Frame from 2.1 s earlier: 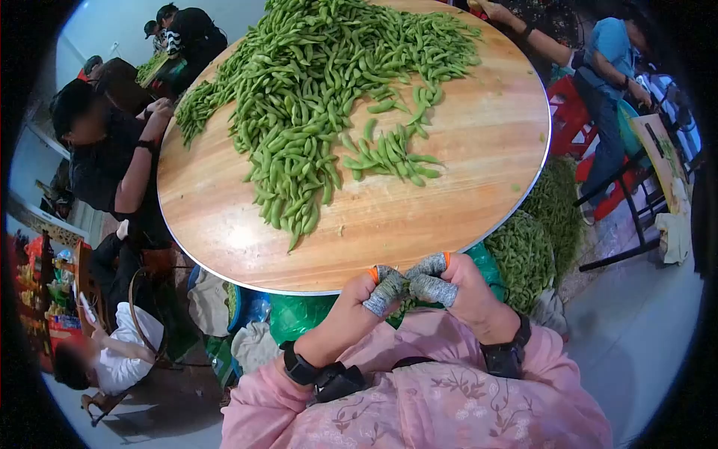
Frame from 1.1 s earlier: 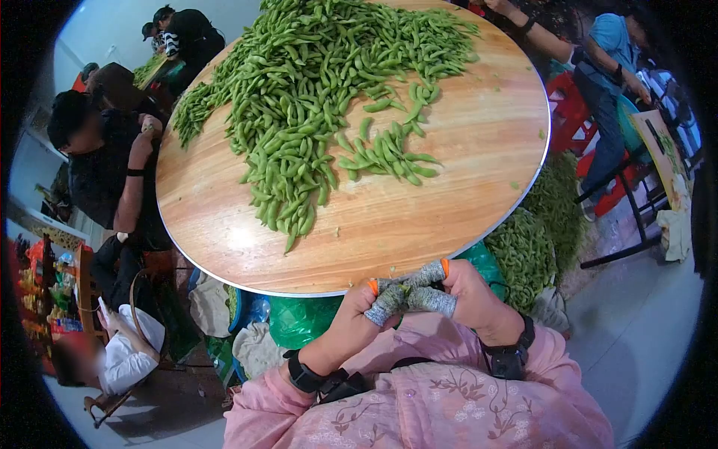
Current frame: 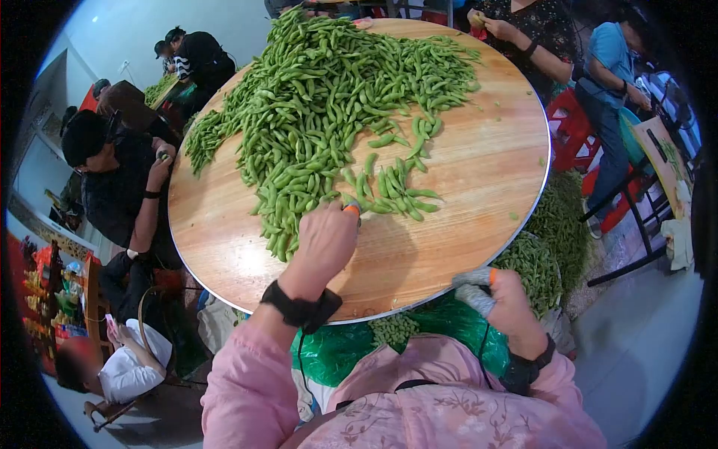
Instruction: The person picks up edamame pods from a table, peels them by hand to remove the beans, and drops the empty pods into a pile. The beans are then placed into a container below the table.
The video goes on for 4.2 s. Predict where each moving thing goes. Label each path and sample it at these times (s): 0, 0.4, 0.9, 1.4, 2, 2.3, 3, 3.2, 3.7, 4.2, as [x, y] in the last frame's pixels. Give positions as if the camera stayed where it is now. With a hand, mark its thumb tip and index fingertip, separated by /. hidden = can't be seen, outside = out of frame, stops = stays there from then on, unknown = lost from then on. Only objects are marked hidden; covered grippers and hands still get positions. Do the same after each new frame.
green edamame pod: [355, 205] [396, 290] [395, 307] [401, 309] [402, 311] [404, 312] [406, 314] [403, 314] [394, 323] [400, 315]
left hand: [349, 223]/[349, 217] [382, 309]/[385, 287] [381, 328]/[381, 307] [383, 332]/[386, 313] [379, 333]/[387, 312] [383, 336]/[388, 317] [396, 326]/[397, 316] [398, 326]/[400, 323] [382, 305]/[393, 324] [400, 327]/[399, 332]
right hand: [462, 293]/[457, 281] [413, 288]/[401, 275] [413, 306]/[401, 306] [413, 308]/[403, 309] [418, 310]/[408, 313] [417, 310]/[409, 314] [413, 320]/[406, 321] [408, 319]/[402, 319] [413, 327]/[402, 320] [409, 325]/[405, 323]

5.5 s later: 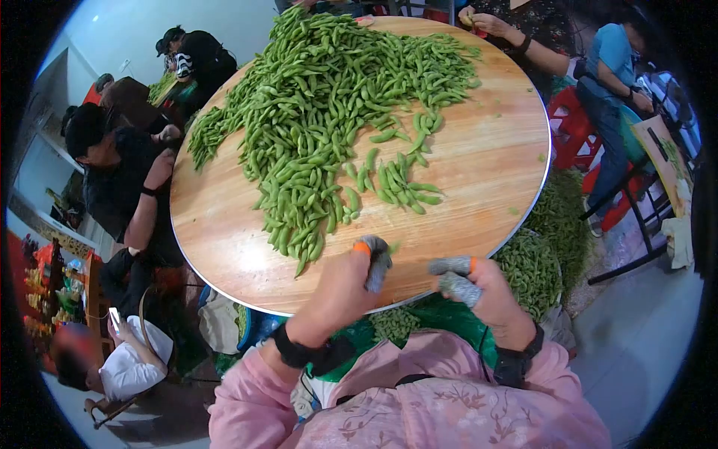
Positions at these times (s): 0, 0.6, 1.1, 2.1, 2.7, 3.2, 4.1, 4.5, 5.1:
green edamame pod: [392, 249] [390, 293] [395, 292] [389, 310] [391, 311] [527, 270] hidden hidden hidden
green edamame pod: [353, 200] [353, 200] [353, 200] [353, 200] [353, 200] [357, 205] [399, 294] [399, 293] [404, 299]
left hand: [375, 268]/[374, 262] [384, 317]/[382, 299] [390, 315]/[385, 302] [388, 310]/[388, 318] [387, 317]/[393, 308] [358, 204]/[345, 204] [376, 329]/[383, 297] [383, 325]/[383, 297] [390, 319]/[393, 299]
right hand: [442, 280]/[436, 271] [404, 304]/[393, 302] [403, 299]/[399, 303] [403, 326]/[398, 316] [415, 317]/[406, 305] [528, 276]/[526, 262] [409, 295]/[394, 294] [413, 298]/[398, 295] [411, 299]/[404, 303]

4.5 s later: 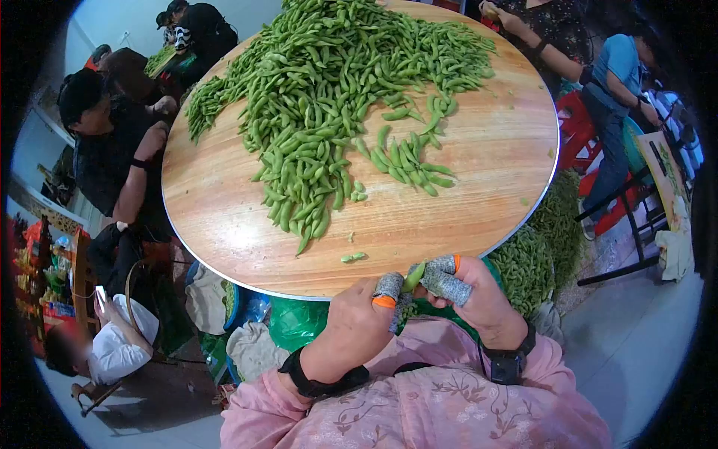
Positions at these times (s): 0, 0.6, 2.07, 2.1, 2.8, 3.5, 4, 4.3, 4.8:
green edamame pod: [415, 276] [418, 283] [504, 262] [525, 251] hidden hidden hidden hidden hidden
green edamame pod: hidden hidden hidden hidden hidden [341, 201] [351, 210] [399, 267] [401, 282]
few shelled beans: [359, 191] [359, 191] [359, 191] [359, 191] [349, 210] hidden hidden hidden hidden
left hand: [393, 310]/[396, 280] [399, 304]/[404, 282] [364, 277]/[372, 256] [359, 268]/[364, 246] [342, 260]/[342, 249] [331, 208]/[323, 204] [341, 225]/[329, 220] [392, 281]/[388, 271] [393, 301]/[391, 292]
right hand: [429, 282]/[415, 278] [425, 283]/[418, 287] [511, 266]/[517, 238] [526, 261]/[536, 228] [374, 210]/[350, 205] [433, 298]/[406, 280] [423, 286]/[416, 264] [404, 270]/[391, 260] [426, 276]/[414, 270]

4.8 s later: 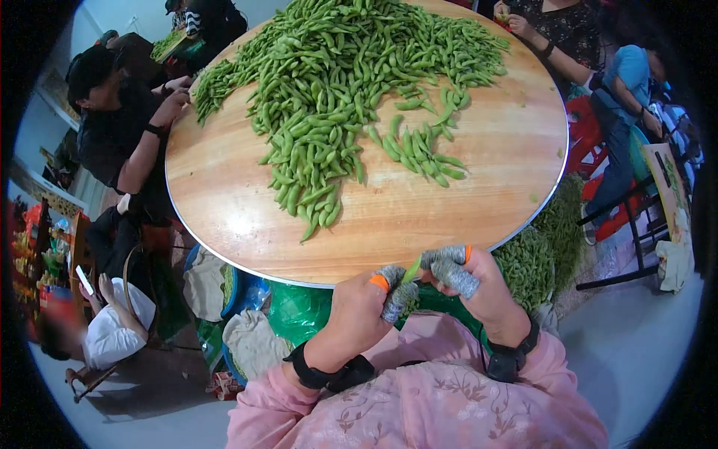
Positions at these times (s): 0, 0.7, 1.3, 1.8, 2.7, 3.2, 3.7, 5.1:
green edamame pod: [412, 271] [426, 287] [424, 285] [429, 313] hidden hidden hidden hidden
green edamame pod: hidden hidden hidden hidden hidden [456, 287] [455, 308] [444, 318]
left hand: [402, 291]/[400, 281] [401, 312]/[406, 292] [427, 295]/[420, 296] [424, 319]/[423, 322] [430, 272]/[431, 259] [449, 298]/[452, 286] [445, 319]/[442, 308] [436, 320]/[438, 320]
right hand: [438, 265]/[426, 259] [435, 295]/[427, 297] [434, 294]/[427, 292] [438, 316]/[438, 316] [519, 293]/[518, 287] [467, 294]/[461, 297] [466, 307]/[459, 304] [450, 324]/[448, 324]

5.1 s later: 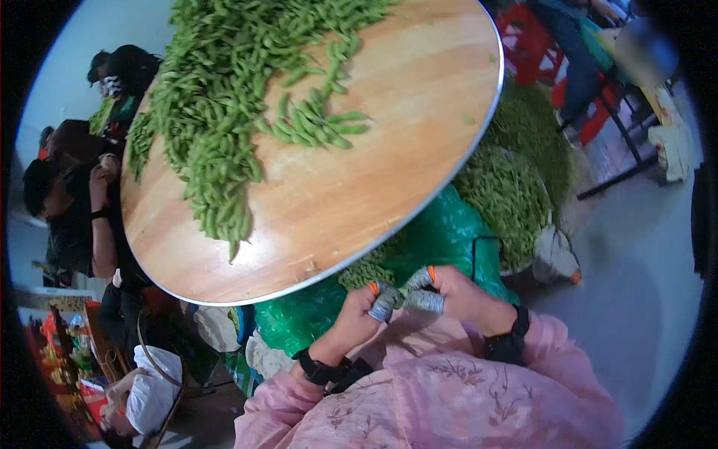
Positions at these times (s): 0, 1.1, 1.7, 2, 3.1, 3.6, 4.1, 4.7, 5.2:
green edamame pod: hidden hidden hidden hidden [214, 238] [220, 235] [298, 267] [321, 263] [330, 272]
small bunch of edamame pods: [314, 121] [283, 145] [283, 164] [278, 169] stops
left hand: [395, 300]/[398, 299] [303, 274]/[306, 260] [292, 269]/[298, 255] [297, 270]/[299, 258] [212, 237]/[205, 241] [218, 259]/[209, 242] [299, 298]/[316, 289] [320, 300]/[309, 279] [340, 303]/[337, 281]
right hand: [411, 301]/[409, 302] [316, 85]/[315, 75] [277, 131]/[269, 117] [219, 371]/[152, 303] [342, 305]/[326, 282] [307, 284]/[292, 235] [302, 270]/[287, 253] [332, 284]/[318, 283] [341, 282]/[335, 286]

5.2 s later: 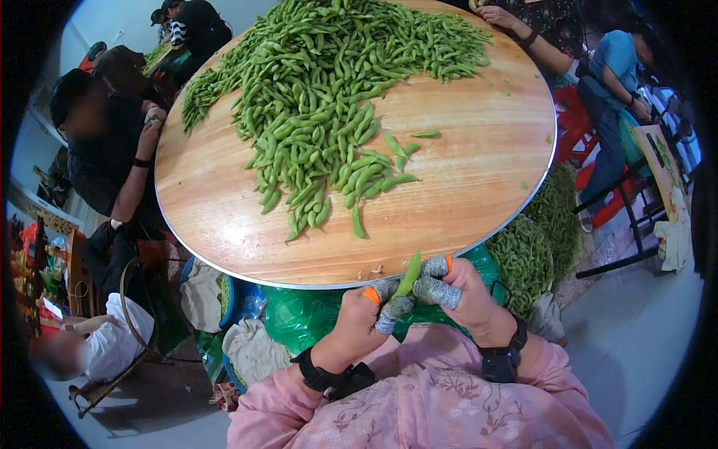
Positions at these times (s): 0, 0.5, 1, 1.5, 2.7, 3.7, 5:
green edamame pod: [409, 275] [415, 284] [409, 291] [409, 287] [400, 289] [400, 287] [484, 268]
left hand: [410, 303]/[410, 285] [414, 302]/[418, 290] [403, 307]/[402, 303] [407, 307]/[402, 314] [395, 302]/[396, 289] [394, 298]/[391, 280] [395, 321]/[393, 303]
right hand: [418, 285]/[411, 287] [422, 299]/[412, 295] [421, 306]/[417, 303] [413, 302]/[413, 305] [406, 301]/[410, 298] [413, 302]/[412, 293] [486, 277]/[487, 270]

